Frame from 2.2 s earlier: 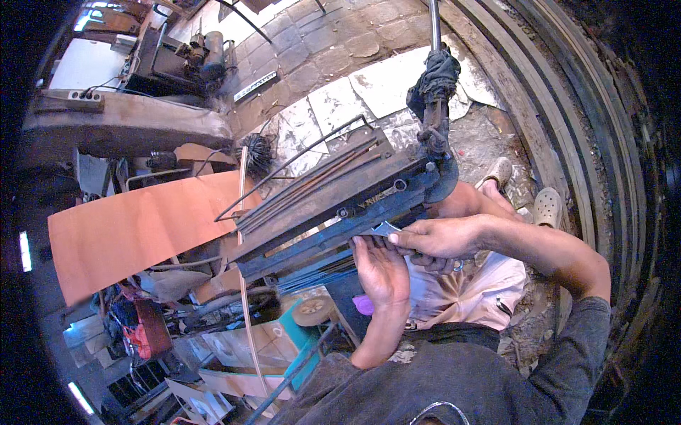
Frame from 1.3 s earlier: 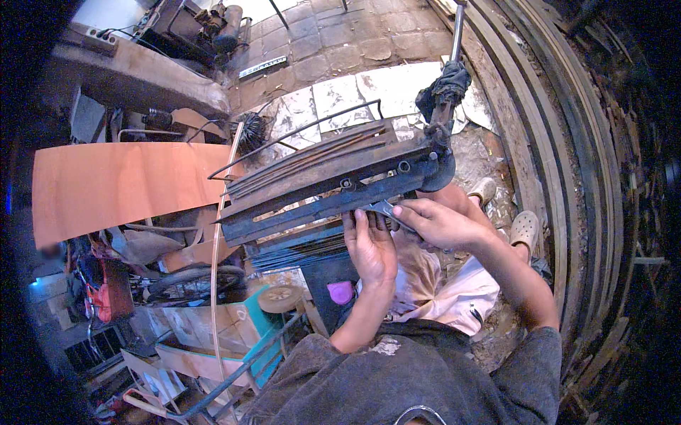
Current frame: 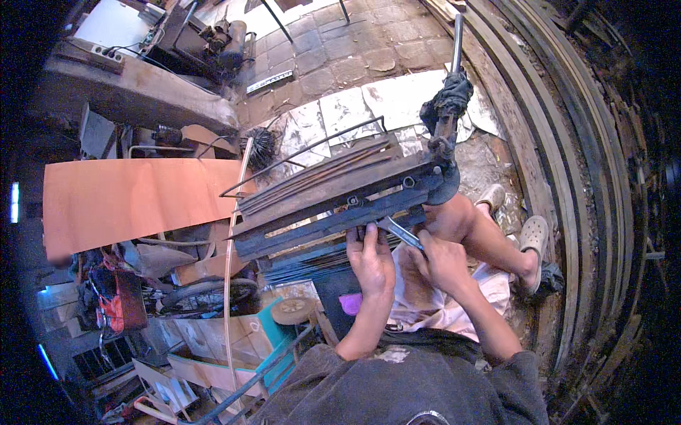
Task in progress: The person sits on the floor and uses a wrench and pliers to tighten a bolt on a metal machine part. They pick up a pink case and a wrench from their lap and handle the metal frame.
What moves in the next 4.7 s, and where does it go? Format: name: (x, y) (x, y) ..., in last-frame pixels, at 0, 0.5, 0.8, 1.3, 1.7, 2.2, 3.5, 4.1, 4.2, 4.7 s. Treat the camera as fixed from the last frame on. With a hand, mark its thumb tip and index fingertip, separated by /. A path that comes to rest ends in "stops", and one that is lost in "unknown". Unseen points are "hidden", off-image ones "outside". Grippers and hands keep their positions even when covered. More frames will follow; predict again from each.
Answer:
silver adjustable wrench: (408, 237) (388, 259) (353, 267) (344, 268) (349, 270) (331, 263) (348, 254) (343, 251) stops
left hand: (370, 228)/(357, 215) (358, 234)/(352, 219) (335, 233)/(338, 217) (331, 230)/(341, 221) (333, 237)/(341, 232) (331, 264)/(337, 247) (333, 236)/(339, 226) (326, 231)/(331, 220) (323, 229)/(330, 217) (322, 225)/(329, 214)
right hand: (410, 255)/(425, 251) (387, 284)/(388, 275) (348, 287)/(346, 276) (336, 286)/(333, 280) (342, 278)/(333, 277) (323, 270)/(317, 269) (343, 258)/(337, 280) (338, 253)/(335, 279) (338, 252)/(335, 278) (340, 251)/(330, 275)

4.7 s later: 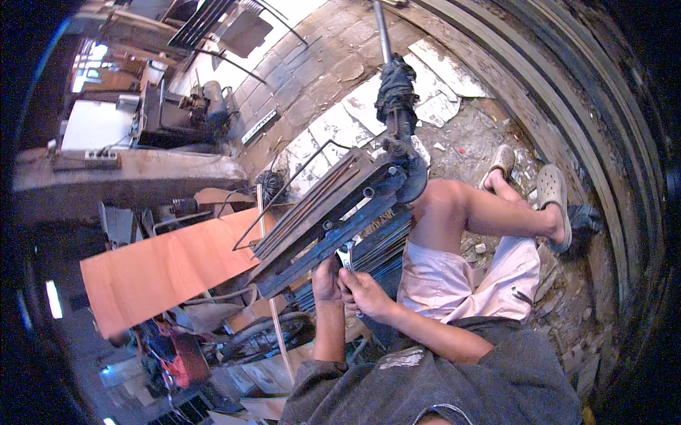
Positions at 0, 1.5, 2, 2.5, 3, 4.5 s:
silver adjustable wrench: (347, 265) (353, 265) (353, 266) (352, 265) (356, 263) (373, 252)
left hand: (328, 248)/(332, 236) (344, 244)/(358, 244) (342, 241)/(355, 243) (339, 240)/(351, 242) (343, 244)/(351, 243) (353, 292)/(356, 281)
right hand: (346, 269)/(345, 291) (364, 246)/(354, 278) (363, 244)/(354, 276) (362, 245)/(353, 276) (365, 248)/(358, 279) (375, 266)/(381, 275)

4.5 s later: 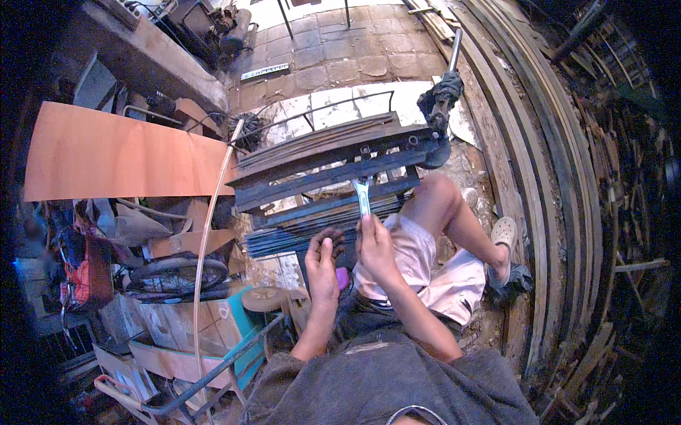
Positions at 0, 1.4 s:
silver adjustable wrench: (364, 206) (368, 259)
left hand: (326, 241)/(331, 232) (348, 283)/(331, 261)
right hand: (364, 219)/(359, 233) (371, 272)/(377, 251)

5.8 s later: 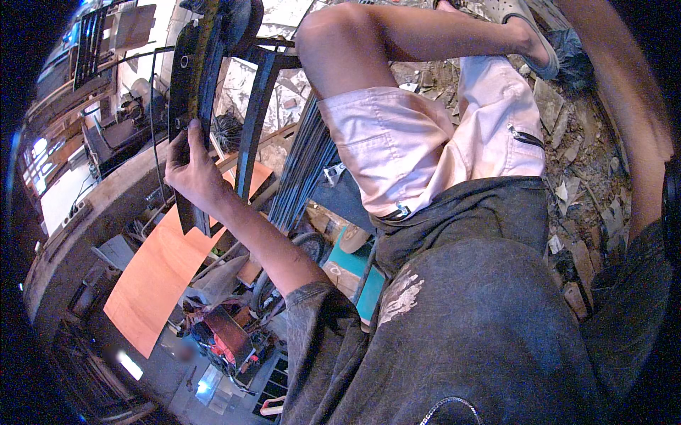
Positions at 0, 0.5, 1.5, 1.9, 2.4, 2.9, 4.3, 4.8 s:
silver adjustable wrench: (335, 173) (335, 173) (349, 159) (326, 137) (277, 81) (308, 72) (295, 106) (285, 144)
left hand: (193, 123)/(192, 124) (196, 134)/(193, 137) (383, 194)/(364, 184) (302, 207)/(305, 206) (209, 204)/(216, 202) (241, 115)/(244, 108) (246, 130)/(243, 118) (251, 142)/(253, 127)

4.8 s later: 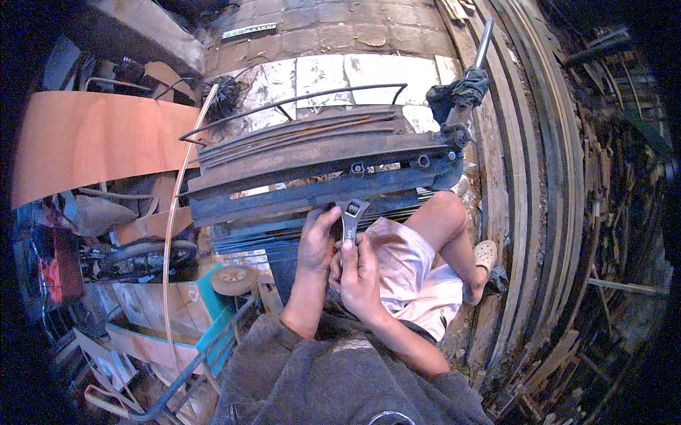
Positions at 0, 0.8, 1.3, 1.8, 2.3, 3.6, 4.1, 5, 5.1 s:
silver adjustable wrench: (349, 236) (402, 211) (414, 216) (416, 213) (410, 215) (390, 216) (380, 216) stops
left hand: (335, 211)/(341, 199) (371, 207)/(358, 191) (357, 208)/(349, 199) (344, 221)/(328, 194) (326, 228)/(321, 199) (309, 214)/(321, 188) (308, 201)/(321, 184) (307, 195)/(323, 183) (312, 195)/(325, 184)
right hand: (346, 243)/(341, 253) (412, 213)/(412, 223) (426, 233)/(429, 221) (423, 225)/(432, 222) (418, 228)/(432, 220) (402, 230)/(398, 232) (393, 229)/(384, 231) stops

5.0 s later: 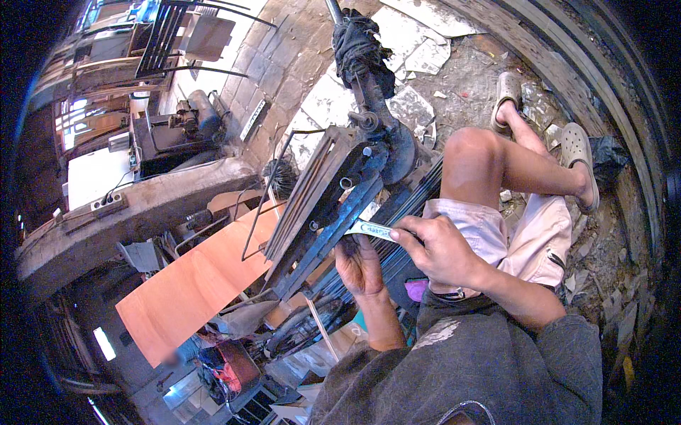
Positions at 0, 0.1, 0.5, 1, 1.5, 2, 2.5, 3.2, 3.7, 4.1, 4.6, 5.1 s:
silver adjustable wrench: (381, 233) (381, 233) (378, 246) (371, 248) (360, 253) (352, 253) (356, 256) hidden hidden hidden hidden hidden
left hand: (332, 241)/(333, 228) (333, 241)/(333, 228) (332, 244)/(337, 228) (331, 233)/(338, 218) (334, 282)/(333, 267) (309, 250)/(294, 239) (318, 229)/(319, 212) (327, 230)/(326, 211) (325, 228)/(324, 209) (326, 228)/(324, 210) (323, 224)/(320, 208) (322, 224)/(321, 207)
right hand: (398, 234)/(400, 236) (398, 234)/(400, 237) (392, 254)/(397, 254) (380, 261)/(384, 274) (365, 266)/(366, 278) (355, 268)/(354, 272) (357, 271)/(358, 277) (316, 289)/(310, 267) (311, 271)/(303, 257) (316, 275)/(306, 264) (304, 273)/(301, 258) (321, 274)/(315, 255)

